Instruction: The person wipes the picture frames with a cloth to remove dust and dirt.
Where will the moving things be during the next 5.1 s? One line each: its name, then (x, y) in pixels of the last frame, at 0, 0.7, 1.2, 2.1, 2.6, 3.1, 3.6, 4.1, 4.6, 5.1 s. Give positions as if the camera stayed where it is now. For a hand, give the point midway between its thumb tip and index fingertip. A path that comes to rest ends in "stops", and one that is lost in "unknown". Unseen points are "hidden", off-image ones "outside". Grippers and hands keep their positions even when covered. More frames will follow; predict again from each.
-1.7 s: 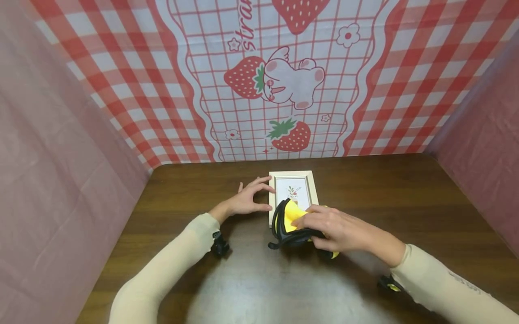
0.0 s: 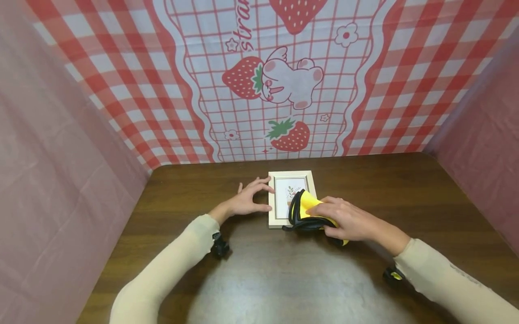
yellow and black cleaning cloth: (310, 213) (309, 214) (310, 213) (306, 192) (305, 180) (305, 181) (306, 189) (309, 207) (309, 208) (307, 191)
right hand: (320, 220) (319, 222) (319, 222) (313, 198) (312, 183) (312, 186) (313, 194) (315, 214) (317, 215) (314, 195)

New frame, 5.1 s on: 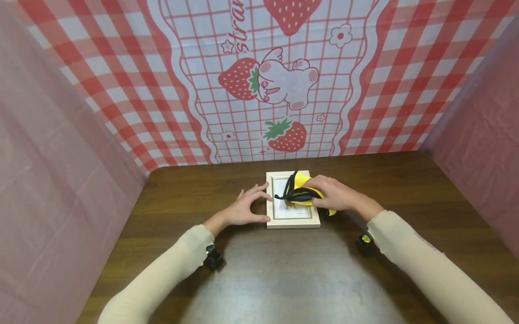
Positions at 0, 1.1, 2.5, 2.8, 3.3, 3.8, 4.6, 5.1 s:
yellow and black cleaning cloth: (304, 191) (304, 187) (311, 189) (316, 183) (317, 177) (318, 172) (316, 174) (318, 177)
right hand: (311, 195) (310, 192) (318, 195) (322, 185) (322, 171) stops

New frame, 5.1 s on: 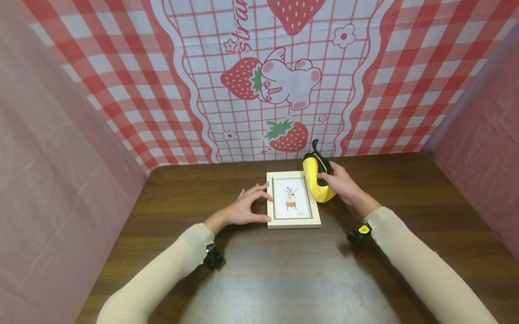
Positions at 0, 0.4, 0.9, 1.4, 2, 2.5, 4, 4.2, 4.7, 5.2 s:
yellow and black cleaning cloth: (319, 177) (321, 185) (325, 197) (326, 200) (322, 190) (319, 179) (324, 195) (326, 199) (325, 198) (320, 185)
right hand: (322, 170) (325, 177) (329, 189) (329, 192) (326, 183) (323, 170) (327, 187) (328, 190) (328, 189) (325, 177)

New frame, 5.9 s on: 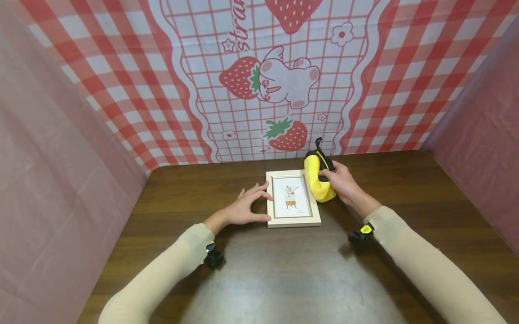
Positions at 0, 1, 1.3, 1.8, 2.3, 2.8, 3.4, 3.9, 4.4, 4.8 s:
yellow and black cleaning cloth: (319, 176) (318, 164) (314, 162) (308, 164) (306, 166) (301, 165) (287, 166) (274, 166) (275, 166) (280, 165)
right hand: (324, 167) (322, 155) (319, 159) (315, 169) (313, 171) (309, 168) (295, 167) (282, 169) (281, 168) (288, 168)

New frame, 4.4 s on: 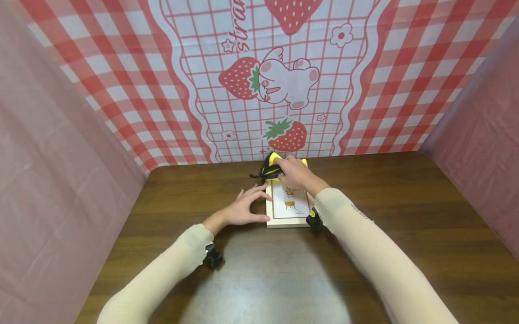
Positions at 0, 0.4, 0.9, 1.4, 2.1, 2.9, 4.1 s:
yellow and black cleaning cloth: (274, 167) (279, 166) (290, 165) (299, 166) (292, 166) (273, 167) (286, 167)
right hand: (281, 168) (287, 168) (298, 167) (307, 166) (300, 168) (280, 173) (294, 171)

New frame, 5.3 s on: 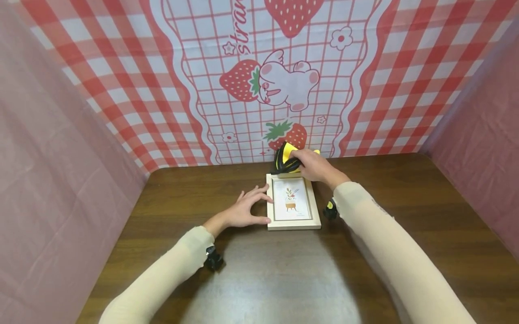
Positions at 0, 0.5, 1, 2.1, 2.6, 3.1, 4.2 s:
yellow and black cleaning cloth: (289, 159) (289, 163) (288, 165) (276, 166) (270, 167) (274, 167) (292, 166)
right hand: (299, 164) (299, 166) (297, 167) (283, 168) (277, 170) (281, 169) (301, 166)

